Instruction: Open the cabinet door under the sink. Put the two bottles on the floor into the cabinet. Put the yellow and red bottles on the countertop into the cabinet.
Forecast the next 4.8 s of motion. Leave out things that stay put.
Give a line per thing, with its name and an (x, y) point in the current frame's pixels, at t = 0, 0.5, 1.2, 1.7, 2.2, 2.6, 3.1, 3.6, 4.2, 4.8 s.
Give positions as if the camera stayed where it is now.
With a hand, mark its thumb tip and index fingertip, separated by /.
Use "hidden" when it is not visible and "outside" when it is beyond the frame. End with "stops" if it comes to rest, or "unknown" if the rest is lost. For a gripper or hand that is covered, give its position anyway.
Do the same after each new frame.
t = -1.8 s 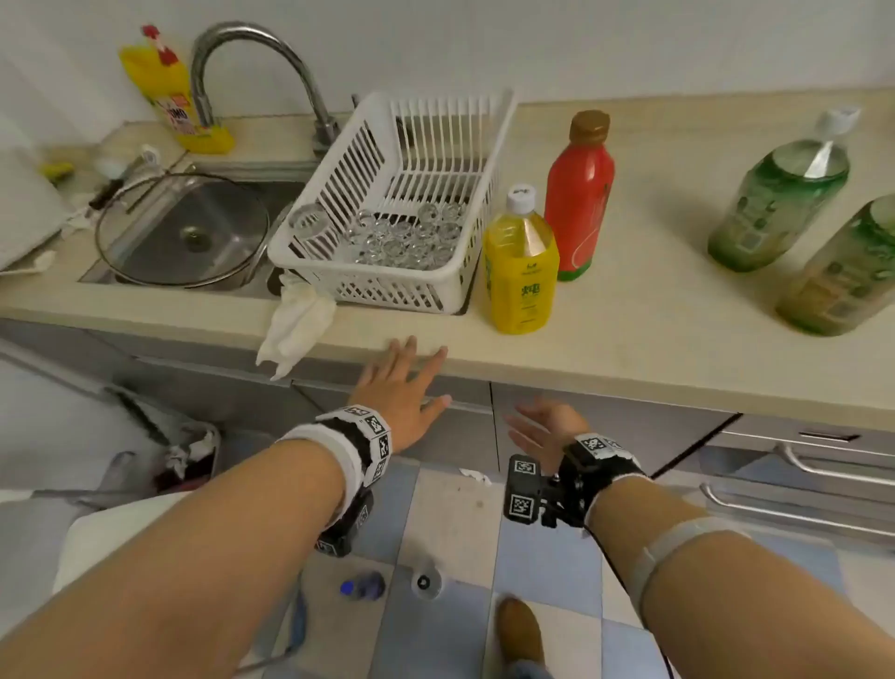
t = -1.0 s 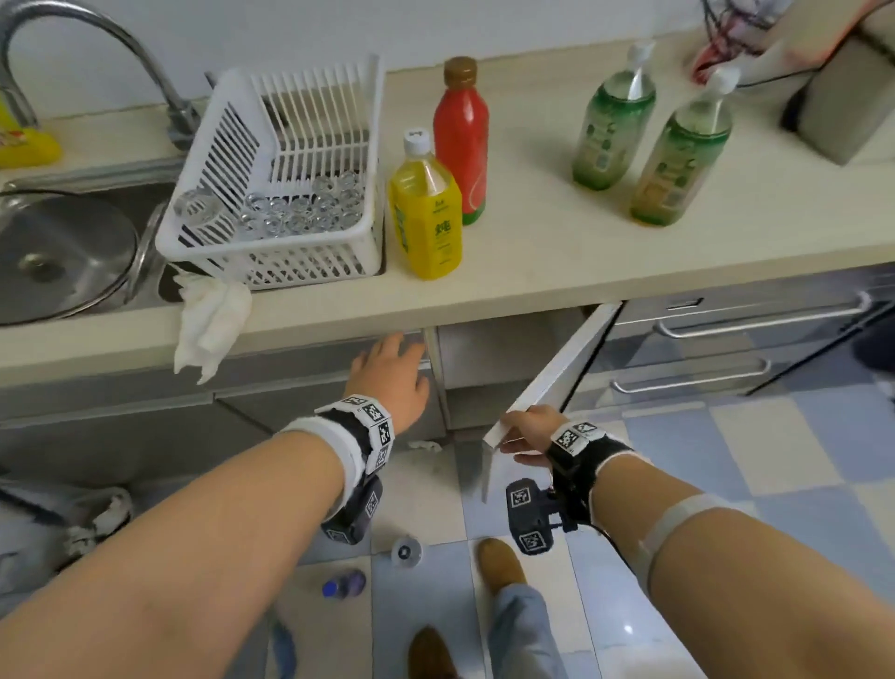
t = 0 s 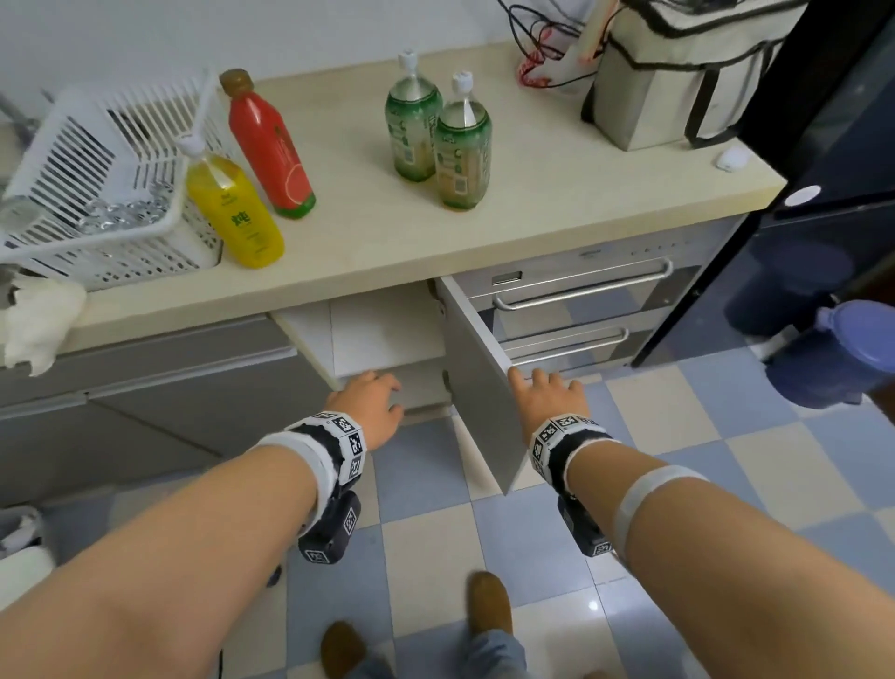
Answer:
gray cabinet door: (481, 385) (425, 373) stops
blue-capped cola bottle: (253, 574) (253, 574) (253, 574) (247, 567) (269, 467) (343, 363) (376, 302) (383, 279) (355, 301) (355, 301)
black-capped clear bottle: (312, 537) (312, 537) (312, 537) (309, 532) (323, 450) (390, 350) (407, 296) (410, 275) (370, 296) (370, 296)
left hand: (398, 402)/(399, 384) (227, 501)/(233, 479) (243, 603)/(209, 581) (262, 567)/(245, 565) (286, 477)/(273, 462) (355, 379)/(343, 362) (388, 309)/(373, 294) (392, 288)/(376, 269) (358, 350)/(362, 345) (227, 222)/(149, 153)
right hand: (536, 434)/(520, 373) (360, 463)/(331, 430) (315, 562)/(317, 521) (309, 551)/(316, 520) (314, 456)/(345, 428) (381, 358)/(411, 342) (390, 302)/(410, 291) (402, 282)/(422, 273) (373, 339)/(375, 342) (290, 210)/(300, 200)

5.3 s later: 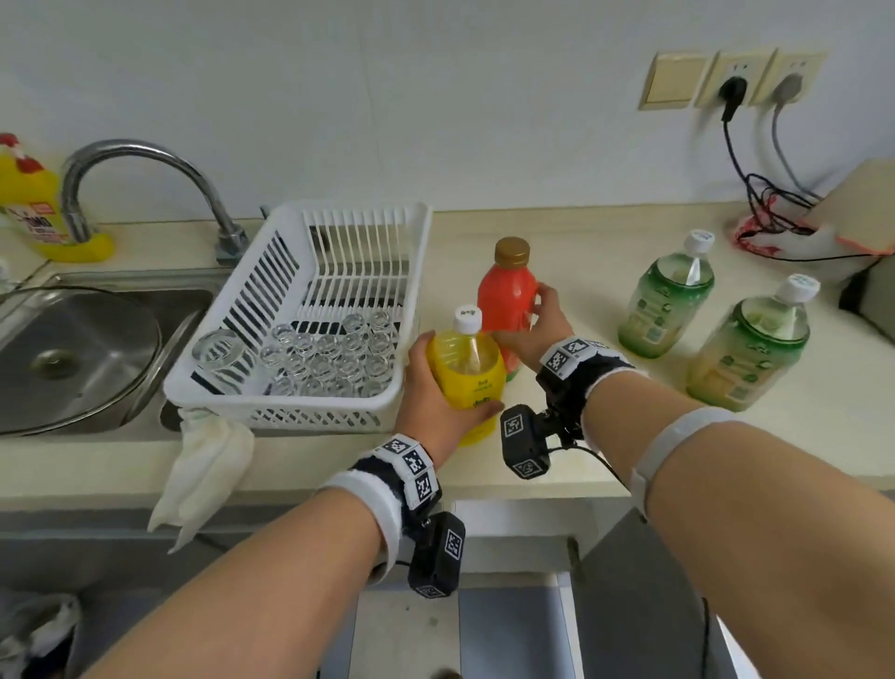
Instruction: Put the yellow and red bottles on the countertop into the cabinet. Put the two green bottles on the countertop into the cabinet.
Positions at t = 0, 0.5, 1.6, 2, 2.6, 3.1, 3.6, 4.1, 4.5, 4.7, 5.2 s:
yellow drink bottle: (467, 375) (488, 428) (521, 529) (532, 490) (543, 480) stops
red drink bottle: (506, 301) (548, 361) (582, 549) (578, 495) (583, 483) (583, 491) stops
green tea bottle: (666, 300) (666, 300) (666, 300) (666, 300) (666, 300) (666, 300) (666, 300) (671, 297) (662, 354) (635, 437) (545, 618)
green tea bottle: (748, 350) (748, 350) (748, 350) (748, 350) (748, 350) (748, 350) (748, 350) (741, 351) (740, 389) (723, 452) (615, 585)
left hand: (501, 406)/(435, 334) (528, 468)/(468, 392) (533, 562)/(510, 498) (538, 511)/(515, 472) (540, 505)/(525, 473) (546, 574)/(555, 564) (668, 419)/(642, 365) (704, 319)/(662, 256) (700, 373)/(662, 309) (685, 466)/(632, 382) (575, 656)/(537, 553)
right hand: (486, 334)/(532, 290) (522, 392)/(562, 357) (556, 563)/(592, 544) (558, 508)/(586, 493) (564, 510)/(581, 506) (604, 598)/(603, 595) (782, 450)/(835, 407) (718, 329)/(811, 315) (735, 380)/(812, 367) (727, 467)/(801, 445) (601, 621)/(659, 578)

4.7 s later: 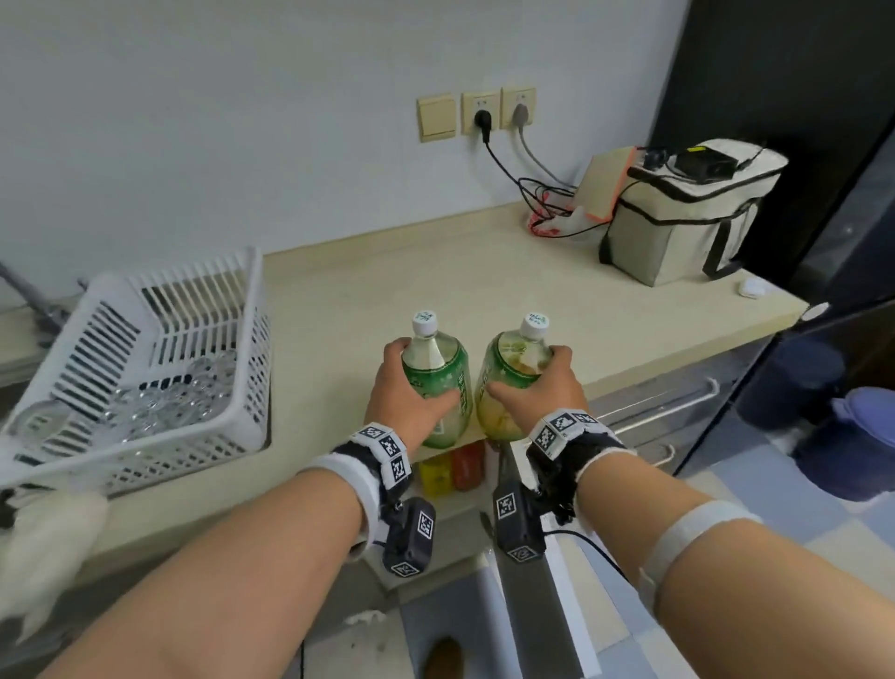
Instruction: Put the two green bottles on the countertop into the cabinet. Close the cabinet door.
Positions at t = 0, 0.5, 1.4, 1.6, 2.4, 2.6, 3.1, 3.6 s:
gray cabinet door: (538, 588) (538, 588) (538, 588) (538, 588) (538, 588) (538, 588) (538, 588) (427, 617)
green tea bottle: (435, 382) (402, 554) (376, 457) (375, 459) (367, 460) (367, 460) (367, 460) hidden
green tea bottle: (513, 379) (468, 520) (452, 521) (448, 526) (380, 492) (378, 493) (370, 517) (370, 517)
left hand: (463, 389)/(419, 340) (429, 567)/(389, 501) (399, 462)/(361, 456) (393, 469)/(357, 463) (360, 572)/(360, 579) (361, 571)/(360, 581) (379, 596)/(385, 605) (316, 585)/(310, 614)
right hand: (487, 380)/(537, 353) (443, 532)/(488, 487) (443, 538)/(456, 506) (435, 542)/(453, 506) (368, 506)/(399, 470) (373, 514)/(403, 482) (468, 586)/(476, 534) (452, 599)/(473, 593)

